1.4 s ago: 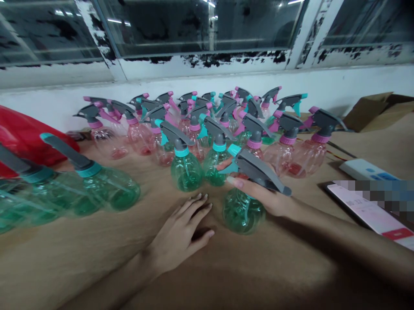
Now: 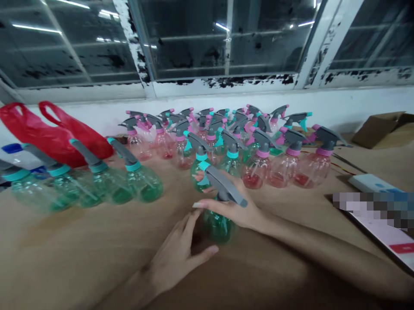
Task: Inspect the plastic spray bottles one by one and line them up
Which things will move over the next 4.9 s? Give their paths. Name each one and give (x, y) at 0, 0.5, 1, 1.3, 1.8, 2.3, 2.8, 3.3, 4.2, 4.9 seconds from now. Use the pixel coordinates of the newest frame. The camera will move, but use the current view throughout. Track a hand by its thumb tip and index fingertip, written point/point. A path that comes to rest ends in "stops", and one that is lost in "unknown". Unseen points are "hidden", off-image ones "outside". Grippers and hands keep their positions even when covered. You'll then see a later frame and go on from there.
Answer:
green spray bottle with grey and teal trigger: (220, 211) (173, 206) (171, 184) (173, 179) (173, 171) stops
green spray bottle with grey and teal trigger: (202, 166) (202, 166) (202, 166) (199, 171) (201, 176) (228, 210) (247, 215) (255, 208) (258, 200) (259, 201)
left hand: (210, 243)/(204, 203) (179, 226)/(165, 209) (171, 195)/(160, 183) (174, 188)/(162, 173) (173, 184)/(159, 167) (237, 237)/(212, 191) (256, 244)/(242, 197) (263, 241)/(246, 188) (248, 237)/(239, 196) (249, 237)/(239, 197)
right hand: (195, 209)/(198, 180) (141, 209)/(150, 187) (182, 148)/(190, 137) (186, 148)/(192, 133) (191, 149)/(192, 137) (210, 185)/(211, 164) (260, 231)/(235, 177) (244, 183)/(242, 175) (248, 179)/(238, 165) (247, 177)/(239, 170)

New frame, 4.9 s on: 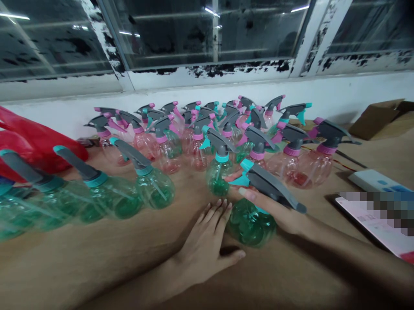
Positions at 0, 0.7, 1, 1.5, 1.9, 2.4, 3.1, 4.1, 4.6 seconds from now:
left hand: (244, 256)/(232, 207) (245, 256)/(233, 209) (245, 255)/(233, 211) (243, 252)/(232, 211) (244, 252)/(234, 212) (245, 252)/(235, 213) (237, 247)/(231, 213) stops
right hand: (239, 193)/(229, 181) (244, 187)/(239, 194) (244, 192)/(231, 181) (243, 190)/(234, 181) (245, 192)/(234, 175) (245, 191)/(232, 177) stops

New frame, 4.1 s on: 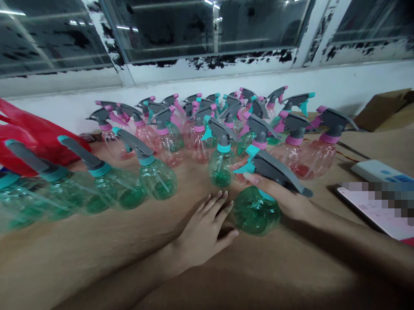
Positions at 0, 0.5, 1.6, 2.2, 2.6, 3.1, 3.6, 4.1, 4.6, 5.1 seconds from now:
right hand: (246, 180)/(236, 168) (245, 179)/(235, 167) (249, 180)/(239, 170) (249, 178)/(239, 171) (249, 176)/(240, 170) (249, 175)/(240, 167) (248, 172)/(240, 164) (249, 172)/(241, 164) (251, 173)/(251, 183) (247, 174)/(240, 167)

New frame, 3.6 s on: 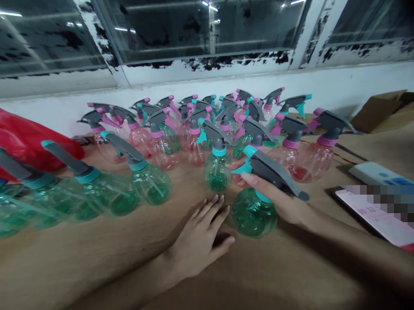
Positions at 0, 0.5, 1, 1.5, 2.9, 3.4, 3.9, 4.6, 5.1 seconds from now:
right hand: (243, 179)/(235, 170) (243, 179)/(236, 170) (246, 180)/(246, 189) (242, 181)/(235, 173) (243, 184)/(234, 172) (244, 183)/(235, 169) (244, 182)/(233, 173) stops

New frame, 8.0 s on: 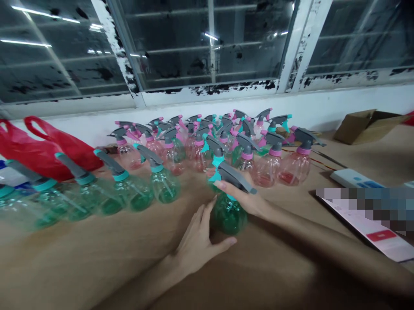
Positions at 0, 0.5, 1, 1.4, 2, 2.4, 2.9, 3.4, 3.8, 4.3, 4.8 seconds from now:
green spray bottle with grey and teal trigger: (230, 206) (194, 212) (191, 192) (192, 182) (191, 173) stops
green spray bottle with grey and teal trigger: (218, 166) (218, 166) (218, 166) (218, 166) (218, 166) (218, 166) (219, 167) (224, 180) (266, 207) (262, 203) (258, 198)
left hand: (229, 236)/(216, 200) (197, 232)/(183, 200) (184, 228)/(177, 203) (170, 239)/(173, 216) (189, 231)/(192, 210) (207, 203)/(204, 189) (224, 172)/(206, 162) (229, 187)/(209, 175) (270, 229)/(244, 206) (232, 234)/(229, 206) (233, 234)/(230, 208)
right hand: (215, 186)/(210, 177) (168, 213)/(184, 203) (179, 194)/(186, 169) (180, 182)/(190, 167) (190, 182)/(196, 164) (227, 169)/(229, 165) (233, 178)/(231, 173) (240, 185)/(239, 169) (244, 192)/(239, 175) (249, 180)/(243, 177) (249, 182)/(241, 181)

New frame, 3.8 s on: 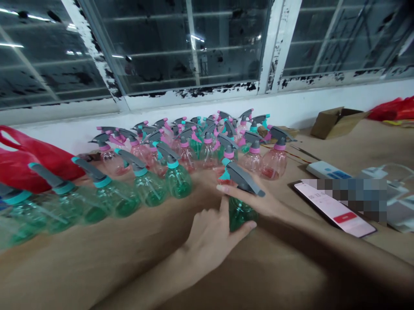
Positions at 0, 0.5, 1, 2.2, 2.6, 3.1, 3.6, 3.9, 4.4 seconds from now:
green spray bottle with grey and teal trigger: (241, 202) (238, 199) (234, 195) stops
left hand: (248, 222)/(227, 204) (218, 231)/(215, 204) stops
right hand: (220, 190)/(218, 174) (227, 179)/(224, 176) (228, 181)/(223, 180) (228, 179)/(229, 183) (229, 180)/(234, 186) (232, 183)/(232, 184) (228, 185)/(226, 186) (227, 185)/(222, 175) (229, 186)/(226, 187)

